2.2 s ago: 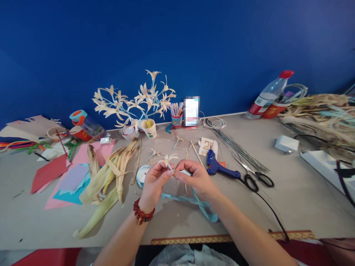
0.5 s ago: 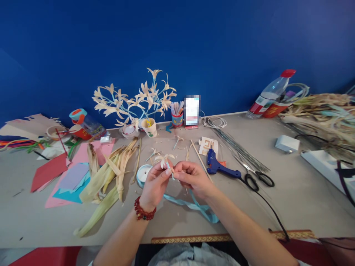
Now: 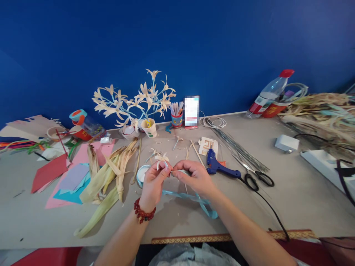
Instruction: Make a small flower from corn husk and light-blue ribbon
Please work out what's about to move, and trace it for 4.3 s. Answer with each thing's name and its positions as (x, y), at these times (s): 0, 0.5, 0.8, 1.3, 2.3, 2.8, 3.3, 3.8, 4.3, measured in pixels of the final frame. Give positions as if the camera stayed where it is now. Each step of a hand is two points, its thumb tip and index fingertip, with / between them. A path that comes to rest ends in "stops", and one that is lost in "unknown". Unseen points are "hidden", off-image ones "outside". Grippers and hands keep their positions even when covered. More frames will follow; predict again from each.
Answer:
light-blue ribbon: (200, 201) (198, 205) (199, 202) (199, 203) (200, 208) (200, 203) (200, 208) stops

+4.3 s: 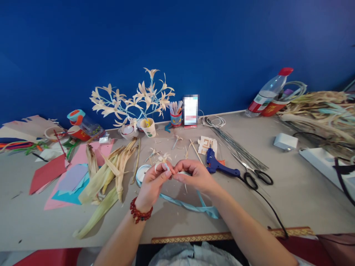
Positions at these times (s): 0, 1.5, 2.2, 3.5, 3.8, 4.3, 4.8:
small corn husk flower: (163, 161) (161, 162) (152, 162) (156, 163) stops
light-blue ribbon: (200, 209) (194, 203) (177, 209) (189, 231) (187, 229) (185, 226) (183, 225)
blue hot glue gun: (214, 164) (214, 164) (214, 164) (222, 151) (230, 152) (198, 195) (193, 194)
left hand: (171, 171)/(172, 174) (170, 169)/(170, 170) (162, 166)/(162, 164) (167, 168)/(167, 166) stops
right hand: (173, 176)/(175, 176) (176, 171)/(176, 172) (182, 224)/(185, 214) (228, 157)/(221, 153) (227, 161)/(222, 156) (199, 201)/(194, 191) (195, 197)/(194, 193)

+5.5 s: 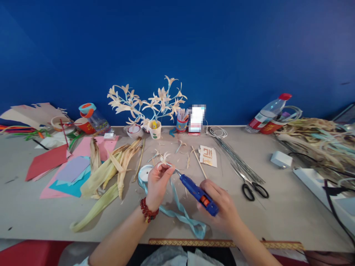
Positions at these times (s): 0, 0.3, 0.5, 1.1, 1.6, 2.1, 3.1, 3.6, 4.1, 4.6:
small corn husk flower: (164, 160) (164, 160) (164, 160) (164, 160) (172, 183) (196, 249) (203, 256) (203, 251) (205, 249) outside
light-blue ribbon: (187, 220) (186, 213) (185, 211) (186, 211) (190, 213) (156, 195) (157, 194) (156, 194) (155, 193) (156, 196)
blue hot glue gun: (199, 195) (199, 195) (199, 195) (206, 190) (205, 182) (202, 187) (202, 187) (203, 188) (202, 188) (207, 191)
left hand: (173, 167)/(172, 168) (173, 167)/(172, 168) (173, 167)/(172, 168) (172, 166)/(171, 168) (182, 185)/(184, 186) (204, 242)/(213, 248) (204, 246)/(212, 250) (200, 241)/(209, 243) (200, 235)/(206, 237) (209, 243)/(205, 248)
right hand: (199, 199)/(200, 197) (198, 198)/(201, 197) (198, 198)/(201, 198) (202, 196)/(203, 194) (204, 189)/(204, 182) (202, 190)/(202, 183) (204, 190)/(201, 182) (205, 192)/(202, 183) (205, 193)/(202, 183) (209, 198)/(205, 184)

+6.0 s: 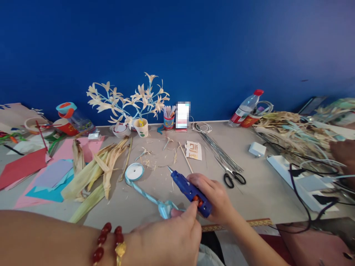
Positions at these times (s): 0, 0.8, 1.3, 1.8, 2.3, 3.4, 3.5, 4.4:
light-blue ribbon: (161, 205) (166, 199) (163, 201) (167, 197) (166, 199) (169, 197) (170, 196) (162, 196)
blue hot glue gun: (191, 193) (191, 190) (190, 191) (190, 189) (190, 188) (214, 185) (212, 189) (191, 196)
left hand: (186, 236)/(184, 230) (181, 227)/(183, 219) (193, 221)/(177, 214) (182, 212)/(172, 213) (180, 212)/(176, 206) (160, 166)/(158, 168) (161, 165)/(158, 167) (163, 165)/(159, 167)
right hand: (194, 197)/(188, 184) (196, 195)/(190, 185) (195, 195)/(189, 184) (195, 195)/(190, 184) (195, 194)/(189, 183) (208, 191)/(205, 177) (205, 195)/(202, 180) (194, 201)/(189, 188)

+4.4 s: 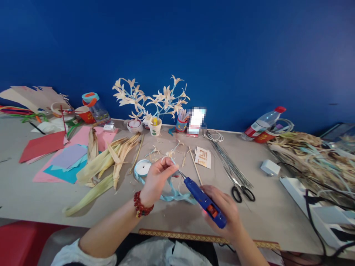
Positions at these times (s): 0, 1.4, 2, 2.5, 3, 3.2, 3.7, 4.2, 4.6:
blue hot glue gun: (205, 202) (203, 203) (205, 206) (207, 206) (209, 177) (207, 176) (220, 181) stops
right hand: (205, 207)/(201, 193) (203, 207)/(201, 199) (203, 208)/(202, 199) (206, 208)/(205, 200) (211, 183)/(213, 179) (211, 184)/(212, 176) (185, 180)/(178, 182) (185, 178)/(181, 181) (188, 177)/(184, 181)

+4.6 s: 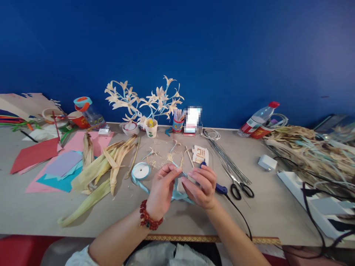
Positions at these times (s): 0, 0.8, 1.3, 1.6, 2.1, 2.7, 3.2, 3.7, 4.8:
small corn husk flower: (170, 160) (173, 164) (177, 165) (178, 166) stops
light-blue ribbon: (178, 195) (184, 197) (191, 197) (196, 200) (206, 203) (208, 206) (207, 206) (206, 206) (203, 206)
left hand: (181, 169)/(176, 171) (182, 172)/(179, 175) (185, 173)/(186, 177) (186, 174)/(187, 179) (187, 176)/(189, 180) (190, 176)/(189, 177) stops
right hand: (186, 178)/(182, 183) (191, 182)/(188, 185) (191, 177)/(194, 178) (190, 175)/(195, 177) (191, 176)/(192, 178) stops

